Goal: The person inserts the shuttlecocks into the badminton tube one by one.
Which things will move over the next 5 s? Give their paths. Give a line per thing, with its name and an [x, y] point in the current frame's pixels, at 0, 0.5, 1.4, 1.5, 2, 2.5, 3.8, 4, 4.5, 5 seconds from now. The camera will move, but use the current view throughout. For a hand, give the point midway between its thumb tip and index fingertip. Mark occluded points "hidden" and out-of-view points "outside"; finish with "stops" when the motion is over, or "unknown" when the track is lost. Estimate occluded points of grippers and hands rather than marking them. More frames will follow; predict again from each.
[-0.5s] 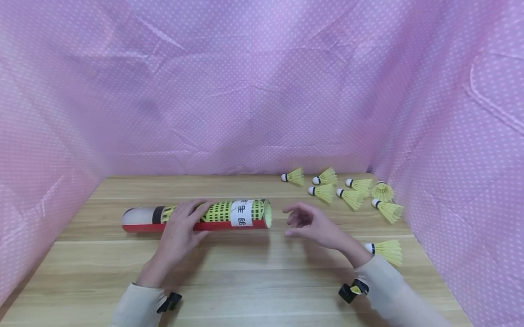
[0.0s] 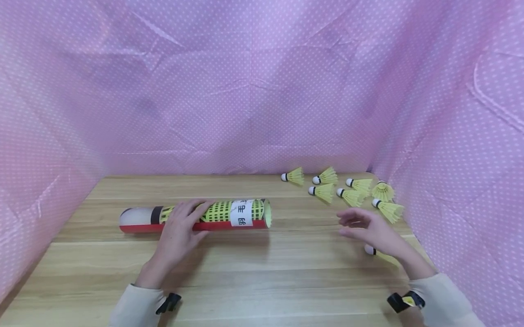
yellow shuttlecock: [382, 254] [382, 254] [387, 248] [386, 248] [378, 249] [373, 246] [313, 212] [304, 209] [286, 209] [277, 211]
right hand: [339, 225] [380, 233] [396, 249] [395, 249] [387, 243] [384, 244] [321, 209] [312, 206] [292, 206] [279, 207]

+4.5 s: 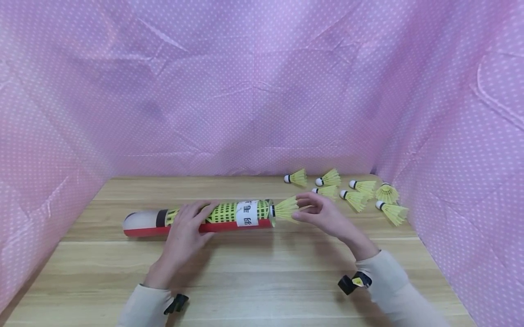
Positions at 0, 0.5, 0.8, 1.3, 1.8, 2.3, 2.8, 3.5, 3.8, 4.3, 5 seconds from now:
yellow shuttlecock: [286, 210] [276, 211] [276, 212] [275, 212] [275, 212] [275, 213] [275, 211] hidden hidden hidden hidden
right hand: [293, 207] [280, 208] [280, 211] [275, 212] [273, 212] [274, 213] [273, 211] [273, 213] [285, 209] [323, 190] [331, 192]

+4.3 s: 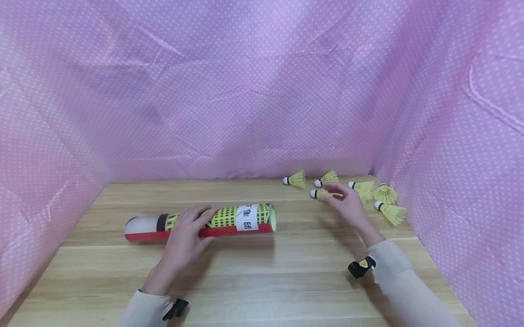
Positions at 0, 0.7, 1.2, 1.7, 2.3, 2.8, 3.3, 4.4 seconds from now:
yellow shuttlecock: [323, 195] [325, 195] [321, 196] [318, 199] [314, 201] [308, 203] [304, 207] [281, 221]
right hand: [321, 191] [329, 193] [325, 196] [324, 197] [320, 200] [317, 202] [314, 206] [285, 218]

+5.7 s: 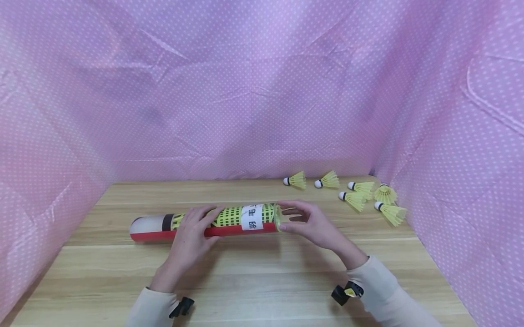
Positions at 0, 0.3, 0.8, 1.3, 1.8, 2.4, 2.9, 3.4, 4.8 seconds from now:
right hand: [276, 216] [277, 216] [274, 216] [273, 216] [272, 215] [299, 216] [344, 199] [356, 194] [348, 198]

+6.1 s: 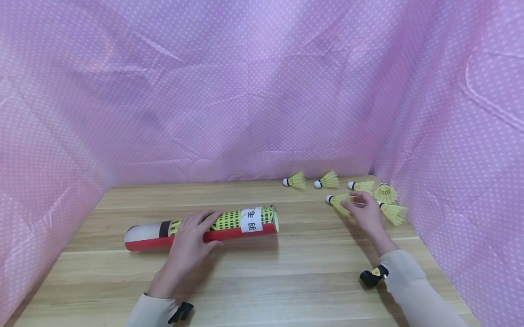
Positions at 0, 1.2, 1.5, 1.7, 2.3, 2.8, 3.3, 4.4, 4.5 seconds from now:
yellow shuttlecock: [340, 203] [321, 207] [312, 207] [307, 209] [289, 219] [283, 220] [281, 218] [277, 216] [277, 215]
right hand: [347, 198] [331, 202] [323, 202] [318, 203] [297, 212] [284, 214] [283, 212] [277, 216] [277, 216]

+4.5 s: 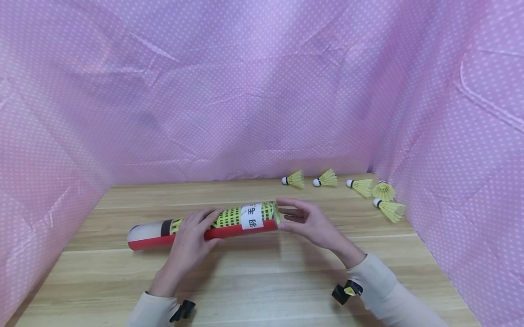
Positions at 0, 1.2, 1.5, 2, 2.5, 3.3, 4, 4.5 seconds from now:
yellow shuttlecock: [389, 210] [389, 210] [389, 210] [389, 210] [387, 208] [386, 205] [383, 205] [379, 207]
right hand: [276, 215] [284, 215] [311, 211] [359, 203] [393, 198] [393, 204] stops

